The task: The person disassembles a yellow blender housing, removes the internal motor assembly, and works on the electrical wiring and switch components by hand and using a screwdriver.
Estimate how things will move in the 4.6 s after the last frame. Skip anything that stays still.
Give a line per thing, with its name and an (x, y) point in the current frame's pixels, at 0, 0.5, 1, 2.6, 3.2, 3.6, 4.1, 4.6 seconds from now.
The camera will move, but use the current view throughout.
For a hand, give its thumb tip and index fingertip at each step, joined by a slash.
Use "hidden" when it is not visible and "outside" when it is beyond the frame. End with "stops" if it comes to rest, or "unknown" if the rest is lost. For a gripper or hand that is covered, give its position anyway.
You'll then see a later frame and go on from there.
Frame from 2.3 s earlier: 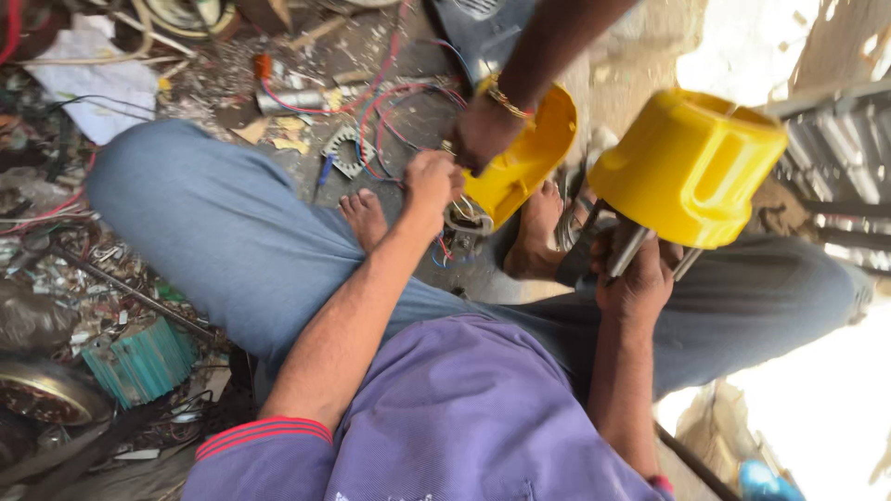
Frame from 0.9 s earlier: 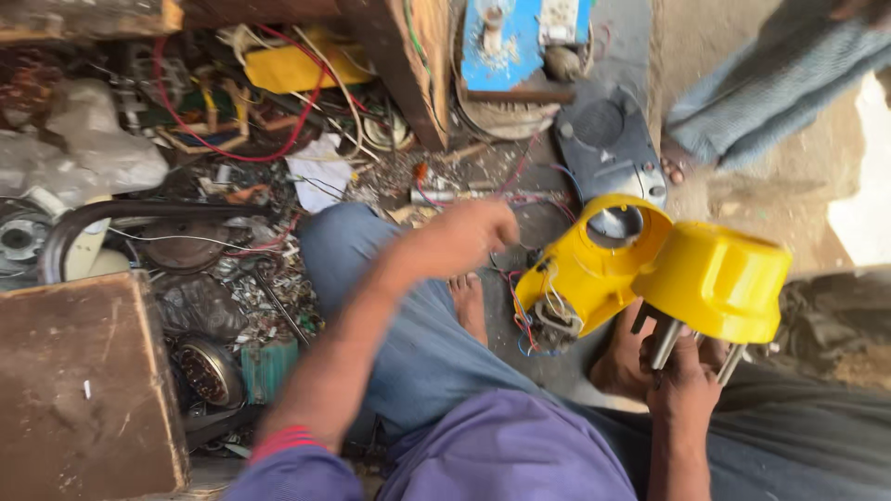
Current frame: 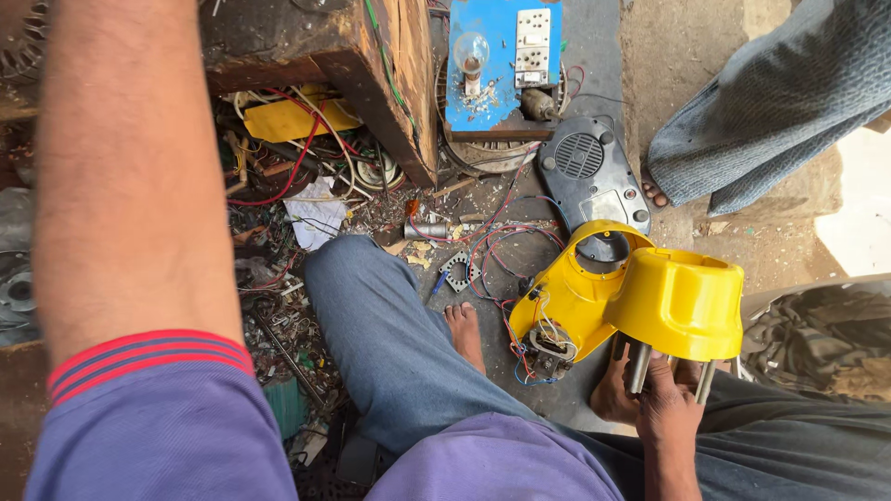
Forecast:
yellow cup-shaped motor cover: (678, 302) (676, 300) (683, 321) (671, 372) (602, 381) (588, 387) (595, 398) (594, 416)
green-handled screwdriver: hidden hidden hidden (354, 354) (354, 375) (355, 395) (375, 372) (379, 401)
white plastic coupler: hidden hidden hidden hidden (577, 363) (567, 371) (570, 382) (566, 402)
metal motor bracket with legs: (654, 369) (654, 368) (665, 398) (654, 421) hidden hidden hidden hidden
right hand: (655, 346)/(659, 334) (653, 344)/(659, 328) (645, 388)/(651, 364) (663, 404)/(646, 389) (592, 425)/(597, 396) (585, 424)/(593, 396) (592, 439)/(600, 409) (589, 440)/(599, 410)

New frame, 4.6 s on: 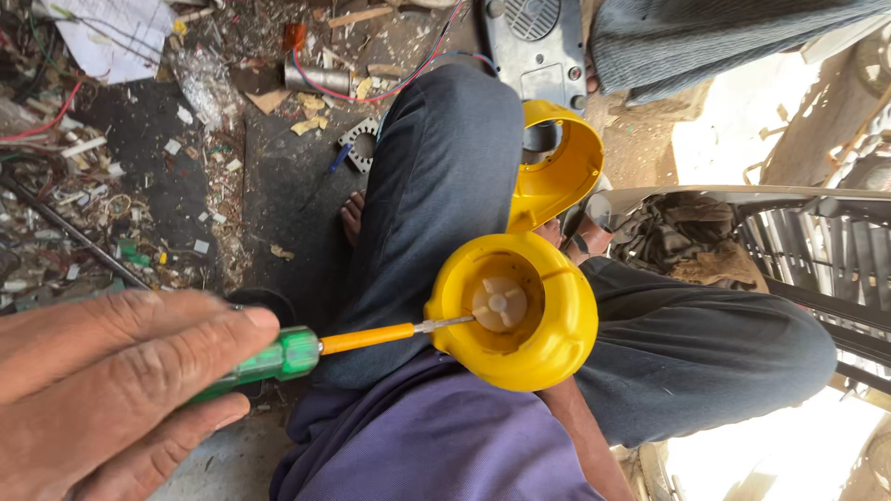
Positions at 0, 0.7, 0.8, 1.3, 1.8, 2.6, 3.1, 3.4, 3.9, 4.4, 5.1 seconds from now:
yellow cup-shaped motor cover: (512, 310) (518, 307) (509, 311) (482, 345) (480, 367) (503, 332) (513, 318) (509, 321) (478, 342) (480, 325) (636, 52)
green-handled screwdriver: (326, 345) (333, 319) (312, 339) (285, 404) (305, 447) (296, 364) (314, 181) (279, 201) (279, 201) (279, 201) hidden
white plastic coupler: (498, 302) (504, 300) (493, 304) (444, 338) (445, 363) (335, 303) (185, 154) (146, 119) (375, 7) outside outside
left hand: (217, 400)/(255, 332) (240, 366)/(273, 298) (230, 395)/(244, 326) (228, 448)/(229, 398) (288, 494)/(288, 435) (292, 407)/(288, 382) (323, 218)/(310, 210) (196, 153)/(169, 116) (378, 30)/outside outside (569, 76)/outside
right hand: (506, 333)/(517, 304) (503, 338)/(516, 308) (503, 341)/(516, 309) (508, 386)/(510, 348) (503, 399)/(500, 366) (514, 379)/(513, 356) (521, 370)/(528, 342) (512, 379)/(518, 346) (478, 390)/(480, 357) (468, 369)/(475, 330) (622, 311)/(623, 270)

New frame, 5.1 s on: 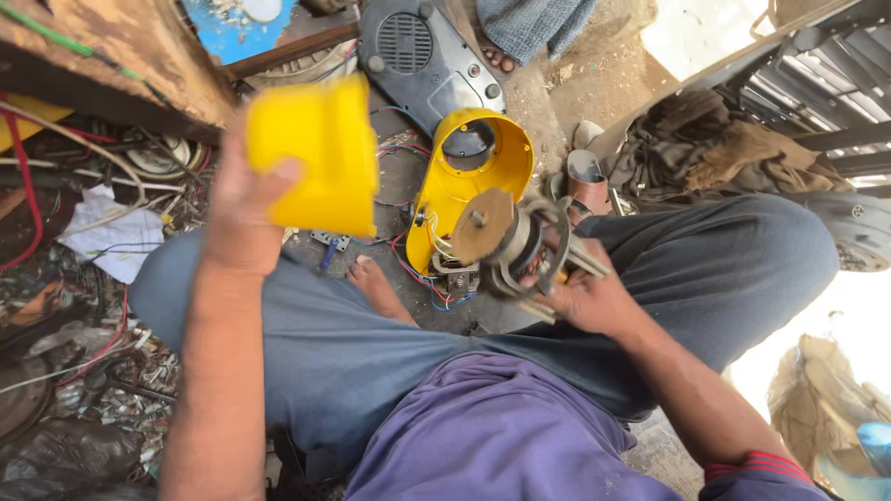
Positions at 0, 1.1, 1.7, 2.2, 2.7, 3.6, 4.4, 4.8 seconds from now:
yellow cup-shaped motor cover: (315, 156) hidden (344, 179) stops
metal motor bracket with legs: (540, 255) (540, 256) (532, 255) (518, 249) (491, 219) (495, 226) (502, 247) (502, 240)
motor rotor with black fan: (522, 250) (526, 264) (526, 261) (514, 254) (488, 243) (492, 244) (502, 248) (502, 237)
brown cardboard washer: (482, 225) (372, 181) hidden hidden (373, 254) stops
black rubber ring: hidden (509, 249) (434, 152) (403, 138) stops
left hand: (316, 178)/(283, 97) (406, 202)/(382, 123) (434, 184)/(413, 101) (454, 288)/(480, 151) (472, 285)/(478, 143) (491, 294)/(479, 147) (494, 315)/(487, 157) (496, 313)/(486, 159)
right hand: (529, 294)/(520, 256) (538, 288)/(537, 238) (536, 294)/(534, 242) (542, 266)/(494, 235) (535, 290)/(484, 264) (539, 277)/(495, 252) (537, 289)/(498, 263) (540, 275)/(492, 236)

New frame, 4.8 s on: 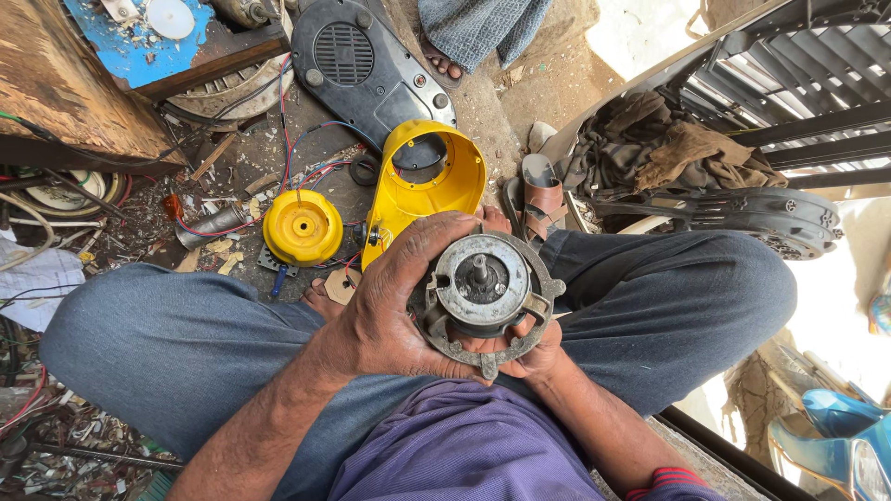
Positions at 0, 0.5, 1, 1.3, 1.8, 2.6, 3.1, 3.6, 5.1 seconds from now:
metal motor bracket with legs: (484, 294) (491, 298) (495, 303) (492, 299) (489, 299) (268, 179) (285, 175) (387, 195) (321, 199)
motor rotor with black fan: (482, 280) (492, 293) (498, 299) (493, 293) (489, 292) (487, 242) (495, 251) (488, 269) (513, 244)
left hand: (486, 384)/(465, 225) (491, 372)/(469, 234) (487, 375)/(473, 237) (489, 370)/(473, 234) (488, 373)/(470, 233) (163, 167)/(292, 150) (164, 186)/(322, 150) (356, 248)/(327, 148) (344, 228)/(287, 174)
right hand: (525, 320)/(470, 276) (510, 285)/(478, 244) (500, 283)/(470, 257) (497, 283)/(469, 262) (490, 310)/(481, 241) (534, 260)/(485, 263) (539, 271)/(484, 277) (533, 288)/(472, 286) (544, 291)/(499, 250)

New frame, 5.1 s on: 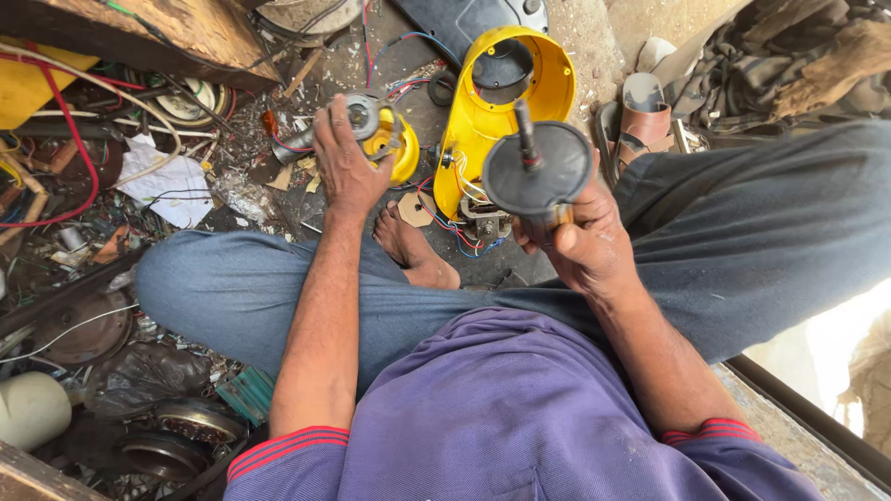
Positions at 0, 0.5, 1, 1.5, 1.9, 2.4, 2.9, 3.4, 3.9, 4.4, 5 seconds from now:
yellow cup-shaped motor cover: (400, 150) (400, 150) (400, 150) (400, 150) (400, 150) (400, 150) (400, 150) (384, 126) (383, 110) (357, 136) (357, 136)
metal motor bracket with legs: (366, 122) (334, 107) (299, 145) (302, 153) (302, 153) (302, 153) (302, 153) (302, 153) (302, 153) hidden hidden
motor rotor with black fan: (544, 181) (514, 196) (496, 209) (476, 226) (483, 208) (511, 203) (534, 172) (533, 173) (542, 162) (479, 198) (484, 244)
left hand: (392, 154)/(333, 94) (366, 114)/(305, 81) (352, 150)/(294, 109) (421, 235)/(419, 207) (313, 201)/(293, 181) unknown
right hand: (570, 238)/(531, 186) (527, 242)/(525, 193) (508, 253)/(517, 201) (487, 263)/(498, 210) (498, 245)/(512, 203) (522, 241)/(533, 197) (543, 216)/(554, 172) (543, 213)/(554, 173) (553, 208)/(561, 172) (485, 244)/(493, 197) (474, 270)/(486, 226)

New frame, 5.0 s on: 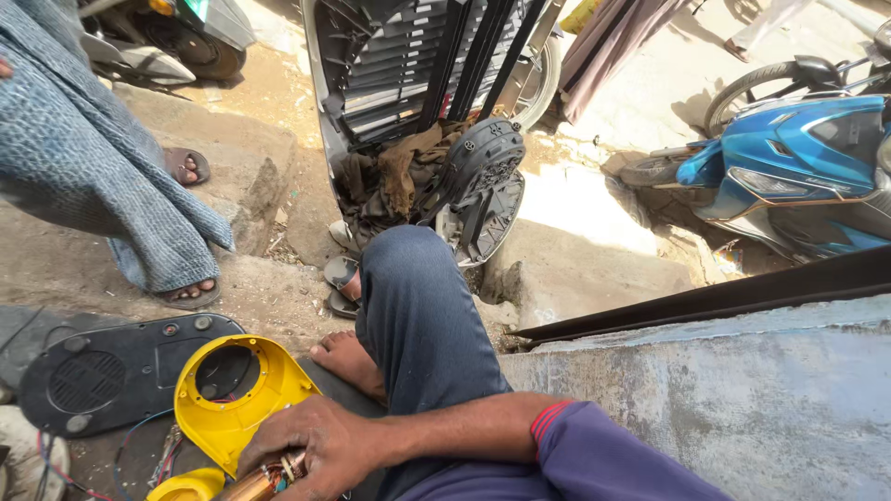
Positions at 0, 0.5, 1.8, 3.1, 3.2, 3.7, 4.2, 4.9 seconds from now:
motor rotor with black fan: (262, 483) outside (171, 477) (209, 452) (210, 452) (211, 449) (204, 464) (162, 491)
left hand: (201, 396)/(126, 398) (163, 407)/(114, 394) outside outside outside outside outside outside/(109, 494)
right hand: outside/(253, 471) outside (208, 463)/(170, 446) (252, 418)/(236, 426) (251, 415)/(230, 419) (251, 416)/(231, 419) (242, 455)/(224, 423) outside/(165, 453)

